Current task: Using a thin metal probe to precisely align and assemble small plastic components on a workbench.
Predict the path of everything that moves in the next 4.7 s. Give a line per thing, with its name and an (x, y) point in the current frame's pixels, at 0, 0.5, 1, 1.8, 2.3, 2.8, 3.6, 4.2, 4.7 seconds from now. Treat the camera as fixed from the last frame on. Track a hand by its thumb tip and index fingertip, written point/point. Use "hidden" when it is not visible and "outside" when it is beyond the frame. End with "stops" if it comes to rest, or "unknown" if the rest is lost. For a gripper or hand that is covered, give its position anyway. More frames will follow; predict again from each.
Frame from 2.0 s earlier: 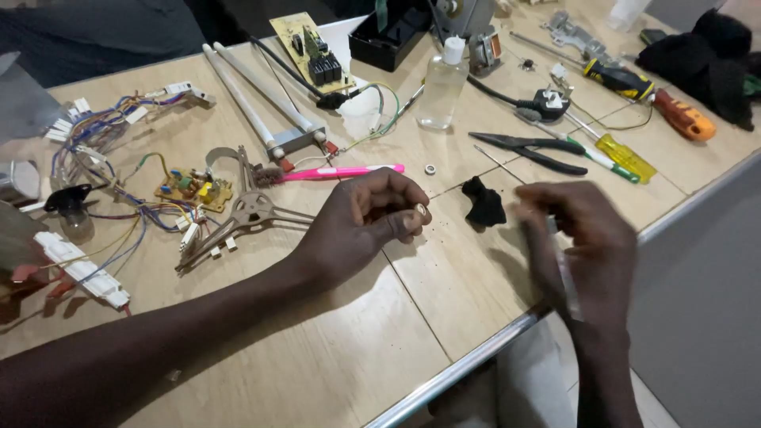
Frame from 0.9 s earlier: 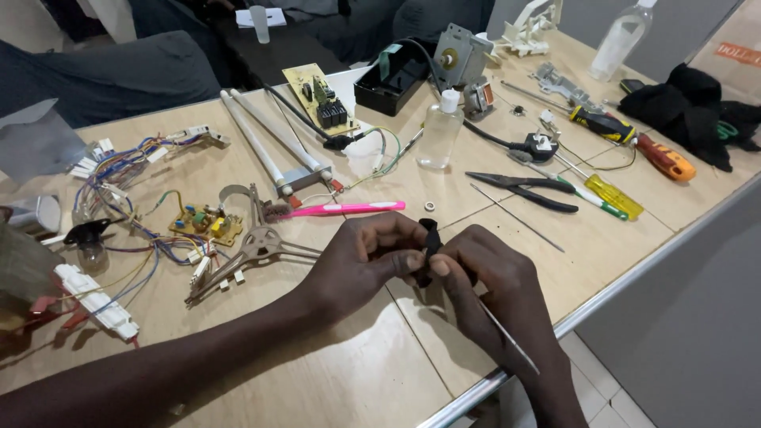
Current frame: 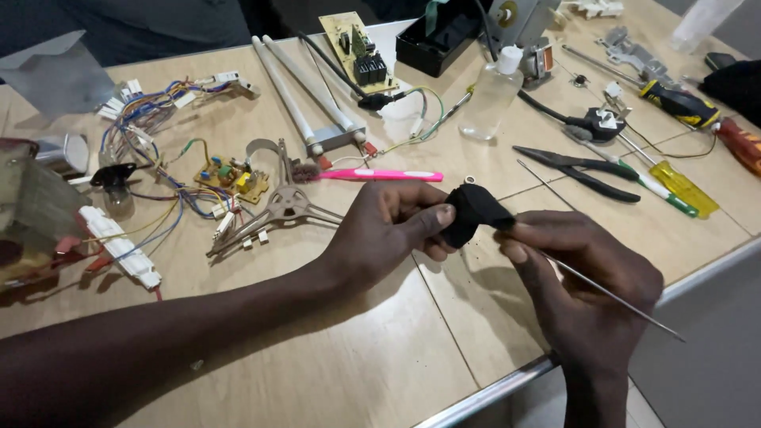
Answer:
small black cloth scrap: (474, 210) (460, 239) (462, 216) (460, 230) (467, 248) (460, 243) (457, 248) (456, 255) (459, 256)
thin metal probe: (597, 287) (561, 284) (567, 279) (561, 282) (580, 245) (574, 265) (580, 278) (581, 284) (584, 285)
left hand: (456, 214)/(464, 223) (463, 220)/(463, 230) (465, 234)/(456, 224) (460, 222)/(461, 228) (462, 235)/(457, 240) (460, 231)/(453, 235) (457, 233)/(458, 233) (462, 239)/(458, 239) (464, 241)/(458, 242)
right hand: (507, 242)/(517, 232) (483, 242)/(500, 253) (491, 245)/(512, 250) (491, 249)/(523, 265) (498, 237)/(510, 258) (492, 248)/(528, 259) (491, 248)/(522, 263) (488, 256)/(526, 276) (492, 254)/(525, 275)

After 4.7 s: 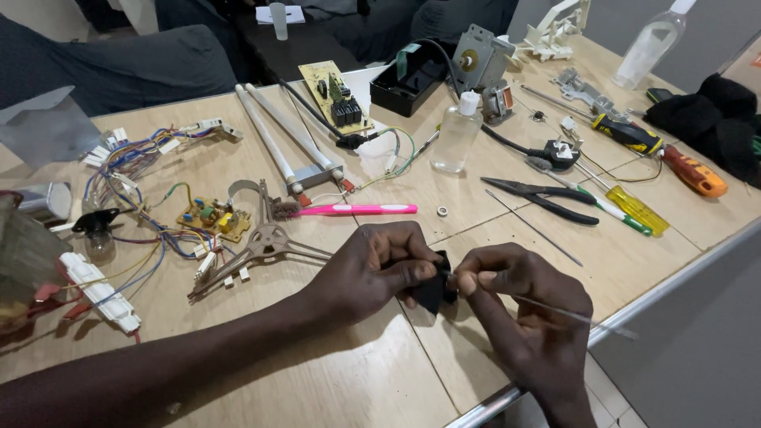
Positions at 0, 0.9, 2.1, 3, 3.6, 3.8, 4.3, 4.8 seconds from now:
small black cloth scrap: (434, 285) (434, 287) (435, 289) (441, 274) (434, 249) (434, 250) (426, 244) (436, 253)
thin metal probe: (543, 307) (542, 314) (544, 324) (531, 299) (512, 272) (514, 249) (502, 265) (466, 260)
small white plastic wheel: hidden hidden hidden hidden (426, 247) (425, 248) (413, 234) (421, 242)
left hand: (437, 271)/(432, 272) (435, 269)/(433, 271) (437, 272)/(435, 276) (440, 284)/(435, 273) (431, 260)/(430, 238) (433, 263)/(429, 242) (421, 247)/(419, 231) (429, 254)/(429, 238)
right hand: (461, 282)/(491, 300) (467, 281)/(489, 300) (464, 291)/(485, 301) (448, 284)/(469, 292) (527, 260)/(497, 270) (518, 251)/(519, 242) (495, 257)/(505, 298) (472, 260)/(471, 268)

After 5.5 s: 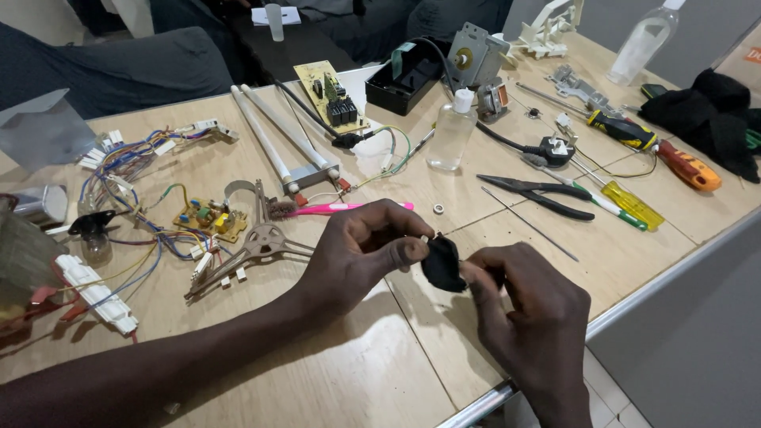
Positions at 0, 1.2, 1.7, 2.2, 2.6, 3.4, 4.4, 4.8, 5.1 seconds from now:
small black cloth scrap: (442, 264) (441, 274) (438, 265) (446, 268) (461, 255) (445, 265) (486, 230) (539, 250) (407, 331)
thin metal probe: (463, 262) (457, 268) hidden hidden hidden hidden hidden (647, 325) (636, 283)
small white plastic wheel: (423, 240) (423, 252) (423, 249) (424, 246) (410, 230) hidden hidden (413, 231) (416, 237)
left hand: (425, 247)/(426, 237) (427, 262)/(435, 244) (430, 247)/(432, 248) (427, 252)/(433, 239) (415, 239)/(418, 226) (431, 266)/(442, 251) (424, 246)/(429, 240) (419, 238)/(412, 226) (404, 221)/(401, 215)
right hand: (465, 262)/(469, 271) (472, 266)/(469, 281) (460, 263)/(463, 273) (472, 262)/(470, 277) (493, 254)/(483, 279) (469, 265)/(463, 287) (517, 235)/(506, 245) (557, 268)/(569, 291) (402, 377)/(406, 360)

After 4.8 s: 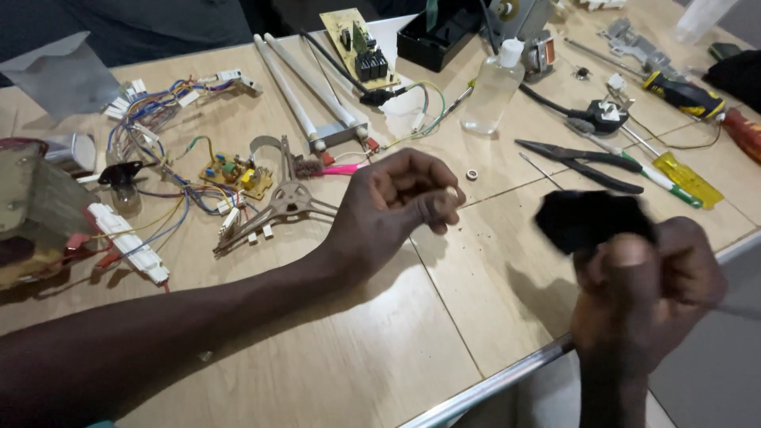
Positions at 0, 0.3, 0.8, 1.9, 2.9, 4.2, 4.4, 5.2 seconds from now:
small black cloth scrap: (590, 220) (438, 296) (593, 234) (479, 239) (473, 238) (475, 241) (470, 241) (466, 265)
thin metal probe: (711, 307) (705, 260) (695, 173) hidden (562, 276) (570, 293) (560, 293) (580, 286)
small white plastic wheel: (452, 193) (454, 199) (459, 212) hidden hidden hidden hidden hidden
left hand: (458, 200)/(450, 187) (444, 180)/(439, 174) (464, 224)/(460, 202) (466, 230)/(468, 209) (462, 224)/(466, 210) (469, 236)/(475, 221) (465, 234)/(468, 219) (463, 248)/(472, 246)
right hand: (610, 240)/(620, 265) (431, 341)/(435, 325) (624, 180)/(642, 185) (546, 206)/(517, 190) (561, 256)/(520, 255) (517, 256)/(548, 272) (503, 254)/(537, 276) (504, 253)/(538, 284)

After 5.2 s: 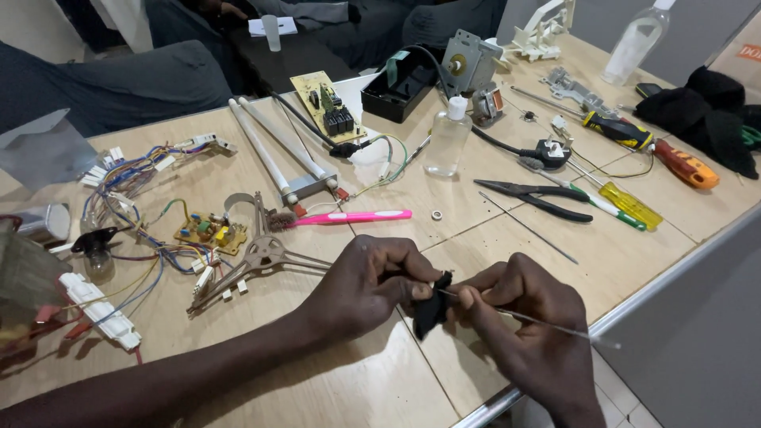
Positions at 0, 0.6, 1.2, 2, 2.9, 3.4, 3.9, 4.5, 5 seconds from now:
small black cloth scrap: (430, 306) (433, 306) (432, 302) (435, 330) (456, 311) (451, 318) (453, 318) (450, 334) (457, 356)
thin metal probe: (529, 319) (533, 301) (524, 328) (523, 364) (539, 365) (528, 363) (528, 366) (545, 355) (555, 337)
left hand: (427, 289)/(435, 287) (433, 290)/(435, 285) (430, 278)/(440, 271) (438, 282)/(423, 297) (439, 287)/(449, 276) (437, 282)/(437, 280) (437, 287)/(440, 284) (436, 298)/(437, 300) (418, 328)/(434, 323)
right hand: (459, 293)/(493, 319) (476, 290)/(508, 306) (460, 298)/(492, 320) (453, 322)/(478, 348) (469, 302)/(497, 339) (460, 304)/(489, 339) (461, 310)/(492, 350) (474, 324)/(499, 349) (474, 315)/(515, 335)

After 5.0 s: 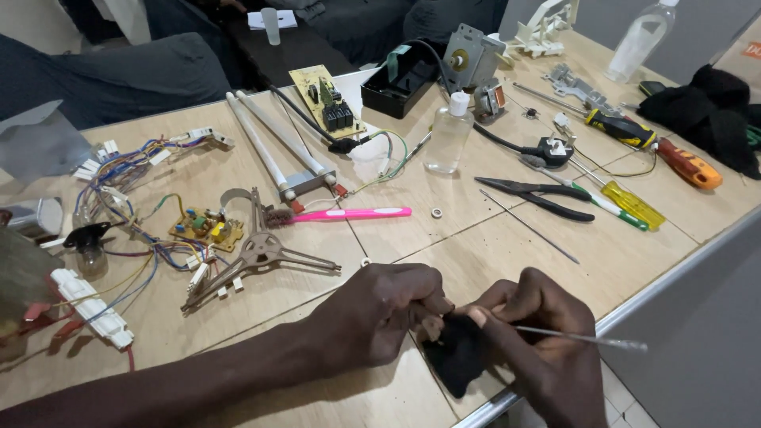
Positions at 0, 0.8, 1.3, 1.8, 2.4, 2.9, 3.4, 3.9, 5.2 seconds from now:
small black cloth scrap: (457, 353) (440, 331) (458, 353) (438, 330) (447, 328) (440, 341) (465, 315) (504, 287) (434, 292)
thin metal probe: (556, 334) (549, 367) (539, 309) (538, 347) (533, 308) (540, 317) (561, 306) (615, 349) (545, 315)
left hand: (418, 324)/(433, 319) (429, 293)/(435, 295) (398, 311)/(446, 318) (418, 294)/(427, 301) (435, 300)/(433, 299) (422, 305)/(429, 311) (433, 286)/(436, 277) (434, 287)/(430, 269) (434, 285)/(430, 268)
right hand: (474, 312)/(515, 332) (468, 307)/(500, 346) (481, 309)/(521, 307) (463, 304)/(498, 332) (482, 292)/(519, 302) (463, 300)/(500, 318) (511, 277)/(530, 281) (557, 266)/(575, 290) (498, 275)/(478, 279)

